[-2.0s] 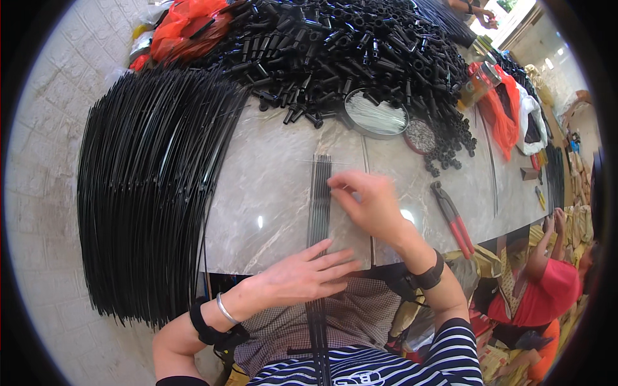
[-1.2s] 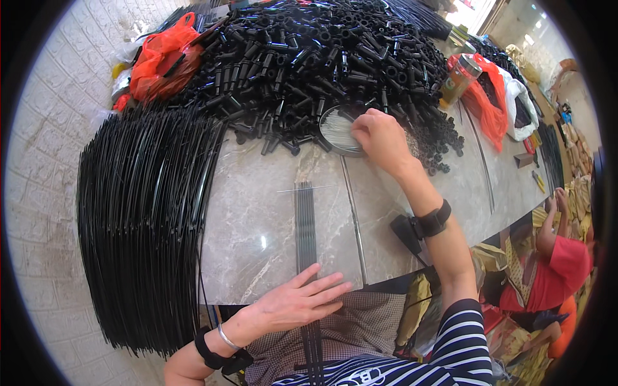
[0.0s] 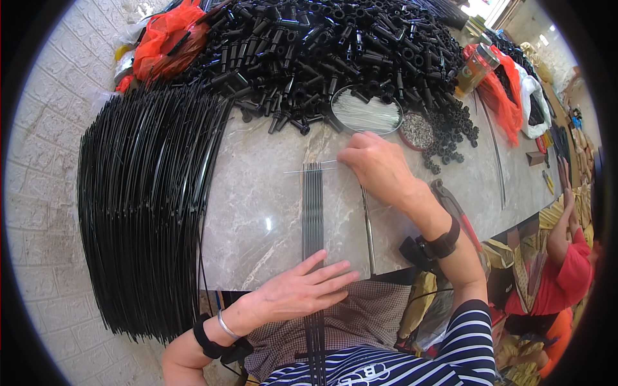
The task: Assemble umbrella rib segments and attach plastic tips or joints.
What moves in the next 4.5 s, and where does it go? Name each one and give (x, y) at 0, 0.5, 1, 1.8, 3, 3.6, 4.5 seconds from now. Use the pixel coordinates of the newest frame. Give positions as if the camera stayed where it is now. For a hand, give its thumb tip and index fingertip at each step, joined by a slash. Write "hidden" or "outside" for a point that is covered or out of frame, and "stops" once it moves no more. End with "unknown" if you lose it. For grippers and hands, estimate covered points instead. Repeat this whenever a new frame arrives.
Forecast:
thin silver wire pin: (330, 161) (321, 162) (312, 163) (303, 164) (308, 161) (309, 160) (323, 163)
left hand: (317, 300)/(342, 294) (319, 301)/(340, 292) (319, 303)/(340, 293) (318, 301)/(342, 293) (319, 295)/(343, 287) (327, 295)/(348, 286) (331, 301)/(347, 291)
right hand: (352, 161)/(344, 158) (345, 165)/(343, 165) (335, 167)/(330, 163) (325, 160)/(319, 153) (337, 198)/(318, 183) (331, 159)/(332, 156) (350, 161)/(347, 156)

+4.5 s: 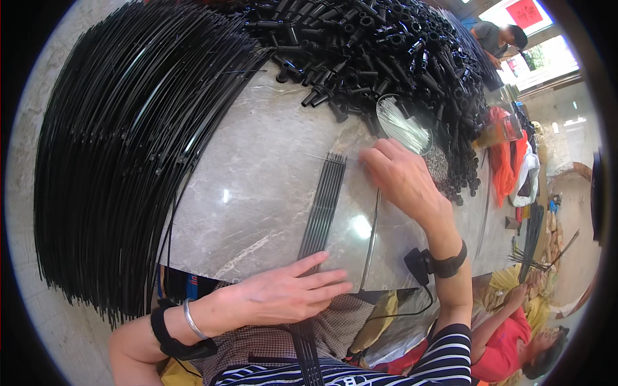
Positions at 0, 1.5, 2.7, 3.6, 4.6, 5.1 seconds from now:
bundle of black umbrella ribs: (312, 246) (296, 243) (287, 236) (297, 239) (312, 238) (325, 239)
thin silver wire pin: (346, 159) (348, 157) (338, 155) (327, 150) (338, 150) (338, 150)
left hand: (306, 306)/(324, 299) (293, 303)/(311, 301) (287, 303)/(308, 301) (291, 305)/(312, 302) (300, 296)/(330, 295) (306, 279)/(347, 266)
right hand: (372, 167)/(372, 161) (364, 168)/(366, 164) (352, 164)/(353, 158) (349, 160)/(344, 151) (359, 157)/(357, 139) (321, 331)/(315, 315)

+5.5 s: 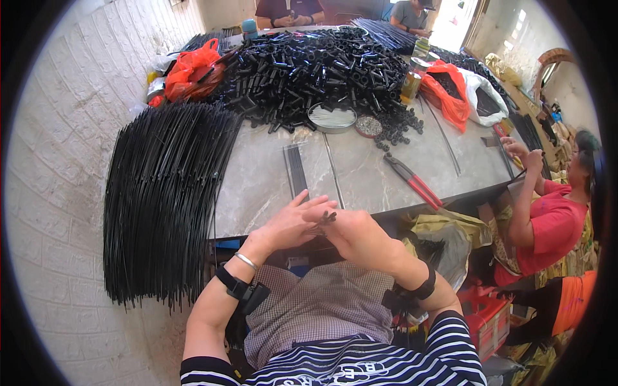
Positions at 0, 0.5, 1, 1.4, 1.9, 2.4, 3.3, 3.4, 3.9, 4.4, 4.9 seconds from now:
bundle of black umbrella ribs: (300, 191) (300, 188) (299, 191) (300, 189) (300, 189) (302, 194) (307, 201) (307, 200) (308, 203) (310, 205) (312, 207)
left hand: (318, 236)/(336, 213) (319, 235)/(337, 213) (317, 233)/(338, 211) (313, 234)/(337, 210) (320, 241)/(339, 213) (315, 236)/(325, 220) (317, 231)/(331, 211) (318, 229)/(332, 208) (315, 236)/(331, 218) (331, 243)/(339, 227) (323, 252)/(342, 234)
right hand: (320, 230)/(316, 220) (317, 236)/(308, 220) (312, 239)/(302, 222) (313, 238)/(301, 221) (312, 237)/(302, 222) (314, 235)/(307, 214) (328, 223)/(326, 211) (327, 222)/(328, 210) (324, 237)/(320, 214) (326, 241)/(319, 221) (348, 123)/(342, 116)

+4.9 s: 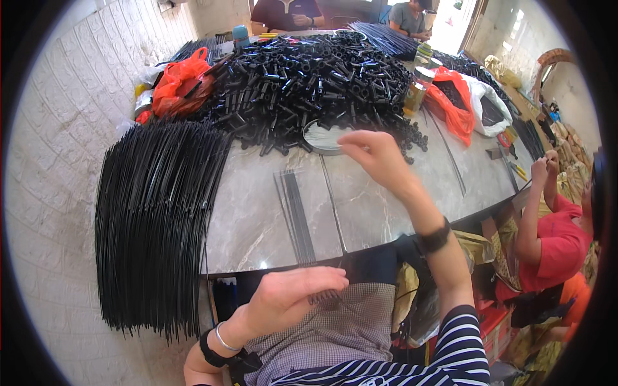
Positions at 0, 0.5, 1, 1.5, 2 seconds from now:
left hand: (318, 298)/(338, 283) (313, 301)/(339, 289) (305, 297)/(333, 284) (318, 279)/(335, 272) (323, 280)/(336, 265)
right hand: (344, 149)/(338, 140) (328, 139)/(329, 137) (324, 139)/(324, 137) (376, 210)/(373, 206) (373, 282)/(368, 278)

